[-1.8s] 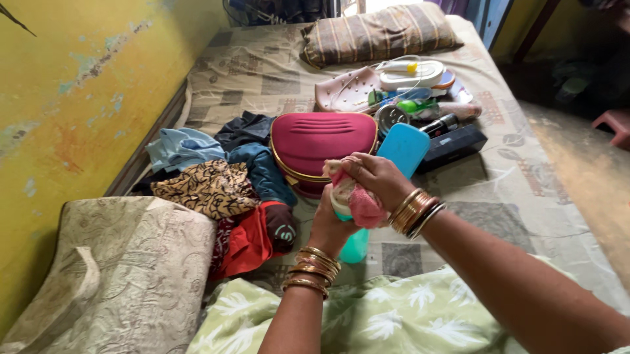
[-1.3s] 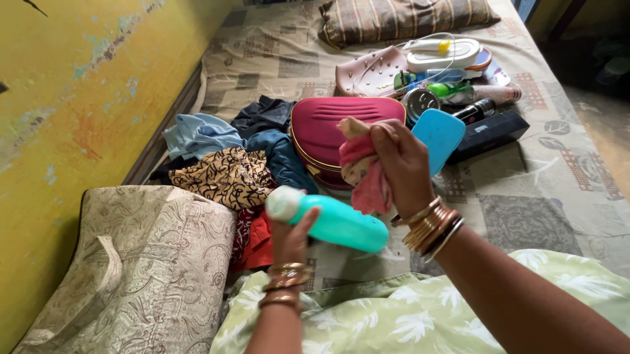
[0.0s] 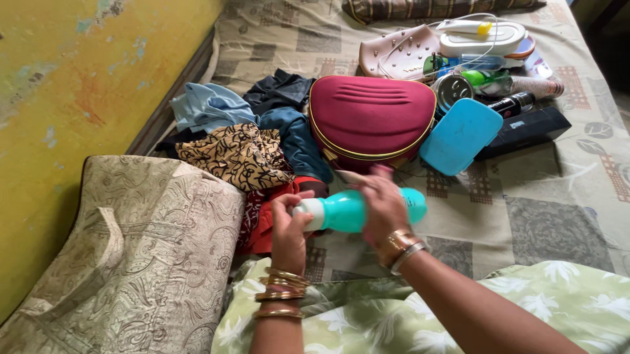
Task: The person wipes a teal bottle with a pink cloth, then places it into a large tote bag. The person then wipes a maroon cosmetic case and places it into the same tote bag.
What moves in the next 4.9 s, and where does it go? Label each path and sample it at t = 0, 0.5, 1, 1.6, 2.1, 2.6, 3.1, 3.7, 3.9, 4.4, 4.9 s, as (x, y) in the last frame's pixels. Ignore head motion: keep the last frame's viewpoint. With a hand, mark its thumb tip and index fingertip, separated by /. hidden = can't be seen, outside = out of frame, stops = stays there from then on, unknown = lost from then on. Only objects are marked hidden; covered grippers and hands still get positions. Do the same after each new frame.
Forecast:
teal bottle with white cap: (352, 211) (343, 210) (352, 211) (335, 215) (356, 216) (355, 210) (346, 193) (354, 131) (363, 56) (341, 33) (263, 164)
pink cloth: (374, 179) (385, 213) (413, 199) (359, 201) (428, 254) (403, 237) stops
large beige patterned tote bag: (133, 261) (133, 261) (133, 261) (133, 261) (133, 261) (133, 261) (137, 280) outside (90, 280) (95, 340) (147, 281)
left hand: (304, 212)/(297, 196) (301, 205)/(283, 193) (306, 195)/(286, 187) (312, 195)/(289, 183) (319, 191)/(306, 179) (295, 182)/(305, 166) (120, 239)/(113, 249) (384, 215)/(372, 215) (475, 266)/(456, 249) (480, 310)/(475, 283) (77, 139)/(16, 118)
right hand: (365, 183)/(355, 182) (377, 180)/(375, 181) (411, 199)/(404, 191) (363, 197)/(350, 187) (410, 220)/(412, 209) (318, 198)/(308, 152) (339, 167)/(347, 123) (374, 121)/(408, 74) (454, 17)/outside unknown

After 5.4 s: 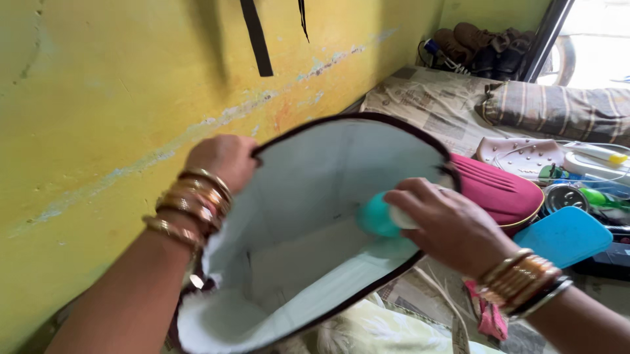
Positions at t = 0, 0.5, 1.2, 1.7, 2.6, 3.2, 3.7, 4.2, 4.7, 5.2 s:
teal bottle with white cap: (381, 214) (324, 238) (252, 270) (253, 268) (258, 264) (258, 264) (258, 264) (258, 264) hidden hidden
pink cloth: (490, 315) (490, 315) (490, 315) (490, 315) (490, 315) (490, 315) (490, 315) (490, 315) (478, 304) (607, 301)
large beige patterned tote bag: (315, 241) (332, 268) (350, 241) (352, 240) (349, 244) (307, 238) (273, 224) stops
maroon cosmetic case: (497, 195) (497, 195) (497, 195) (497, 195) (497, 195) (497, 195) (497, 195) (497, 195) (468, 209) (485, 243)
left hand: (258, 164)/(254, 155) (232, 165)/(224, 161) (237, 171)/(221, 155) (240, 170)/(222, 160) (245, 162)/(220, 144) (375, 138)/(347, 95) (545, 278)/(519, 223) (462, 286)/(445, 260) (428, 272)/(430, 266) (486, 347)/(485, 331)
right hand: (401, 234)/(388, 197) (350, 246)/(322, 217) (266, 259)/(235, 247) (270, 257)/(234, 238) (272, 259)/(232, 224) (383, 201)/(371, 155) (538, 264)/(536, 237) (492, 306)/(505, 278) (467, 349)/(459, 323) (592, 316)/(593, 304)

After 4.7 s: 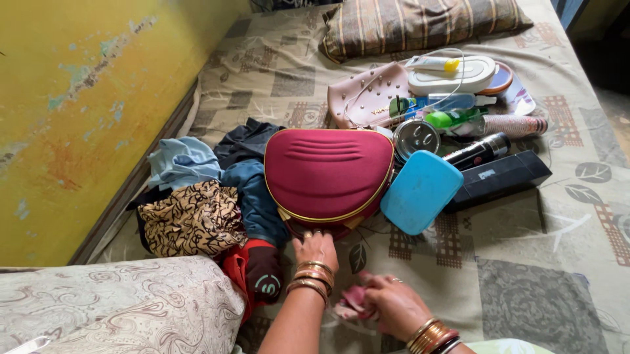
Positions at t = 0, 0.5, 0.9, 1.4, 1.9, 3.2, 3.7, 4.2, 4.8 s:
pink cloth: (354, 303) (459, 244) (401, 232) (288, 231) (424, 215) (456, 231) (403, 221) outside (333, 301)
maroon cosmetic case: (329, 177) (347, 218) (360, 257) (376, 249) (364, 256) (390, 303) (371, 311) (377, 299) (392, 294)
left hand: (326, 253)/(327, 243) (394, 310)/(390, 292) (324, 256)/(317, 252) (302, 275)/(284, 255) (327, 270)/(290, 253) (327, 228)/(321, 228) (298, 258)/(300, 260) (298, 268)/(301, 268) (340, 245)/(328, 235)
right hand: (379, 322)/(365, 300) (467, 236)/(465, 225) (383, 259)/(394, 220) (297, 249)/(288, 230) (424, 241)/(421, 216) (445, 244)/(444, 228) (409, 232)/(405, 212) outside (334, 322)/(335, 308)

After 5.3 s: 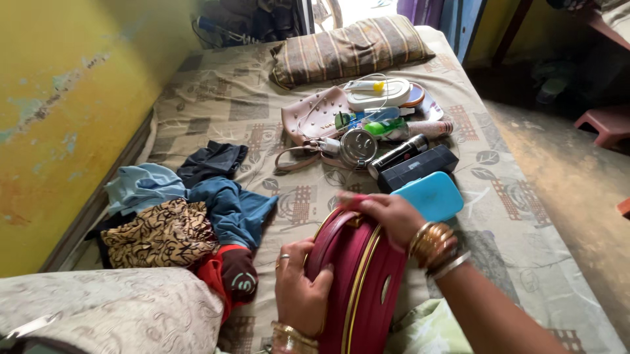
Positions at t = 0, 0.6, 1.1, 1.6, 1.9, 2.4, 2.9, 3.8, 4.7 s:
pink cloth: (354, 204) (312, 253) outside (311, 308) (333, 235) (331, 251) (446, 271) (446, 271) (413, 279)
maroon cosmetic case: (356, 280) (349, 283) (347, 265) (353, 265) (342, 282) (338, 280) (349, 280) (365, 288) (361, 283)
left hand: (326, 268)/(313, 248) (292, 228)/(306, 228) (322, 219)/(307, 223) (318, 224)/(307, 232) (305, 234)/(289, 233) (296, 241)/(283, 242) (333, 247)/(294, 221) (359, 285)/(341, 239) (333, 255)/(320, 237)
right hand: (368, 206)/(353, 203) (319, 272)/(313, 258) outside/(303, 353) (328, 336)/(319, 331) (344, 251)/(337, 224) (335, 271)/(344, 241) (396, 202)/(407, 176) (358, 208)/(353, 214) (392, 269)/(391, 253)

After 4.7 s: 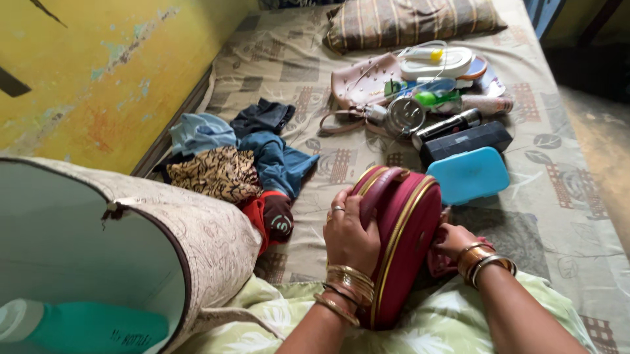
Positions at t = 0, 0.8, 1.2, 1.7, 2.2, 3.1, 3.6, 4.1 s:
pink cloth: (445, 256) (495, 200) (470, 208) (388, 182) (444, 185) (395, 162) (409, 162) (353, 173)
maroon cosmetic case: (394, 244) (408, 235) (413, 235) (391, 244) (397, 232) (345, 211) (380, 216) (413, 210)
left hand: (369, 214)/(359, 196) (383, 229)/(402, 195) (392, 208)/(406, 187) (335, 179)/(334, 181) (347, 176)/(347, 171) (293, 186)/(292, 180) (339, 181)/(333, 179) (356, 194)/(341, 178)
right hand: (424, 242)/(426, 228) (513, 203)/(517, 196) (478, 197)/(464, 191) (395, 216)/(383, 189) (450, 202)/(452, 193) (408, 181)/(403, 170) (395, 175)/(393, 173) (352, 186)/(356, 177)

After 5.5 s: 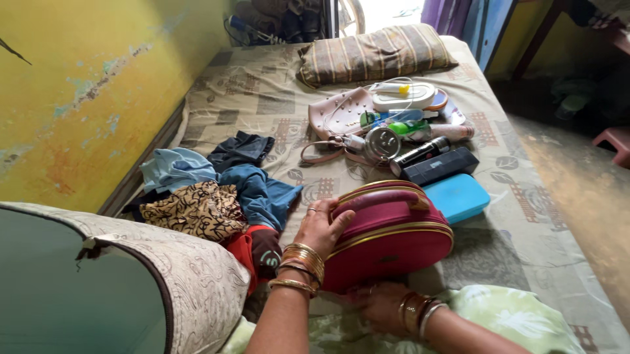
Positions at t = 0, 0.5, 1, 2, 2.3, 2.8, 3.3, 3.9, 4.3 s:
pink cloth: (352, 297) (373, 299) (373, 299) hidden hidden hidden hidden hidden hidden
large beige patterned tote bag: (118, 285) (118, 285) (118, 285) (178, 287) (215, 276) (237, 284) (246, 290) (242, 295) (233, 297)
maroon cosmetic case: (386, 236) (367, 244) (389, 232) (41, 250) (127, 260) (157, 300) (154, 314) (150, 323) (154, 319)
left hand: (351, 213)/(335, 201) (329, 218)/(316, 214) (320, 187)/(283, 186) outside outside outside outside outside outside
right hand: (366, 326)/(360, 320) (357, 224)/(364, 199) (414, 169)/(419, 159) (67, 98)/(88, 91) (102, 180)/(125, 162) (106, 255)/(127, 242) (146, 307)/(140, 285) (141, 322)/(137, 301) (151, 315)/(134, 297)

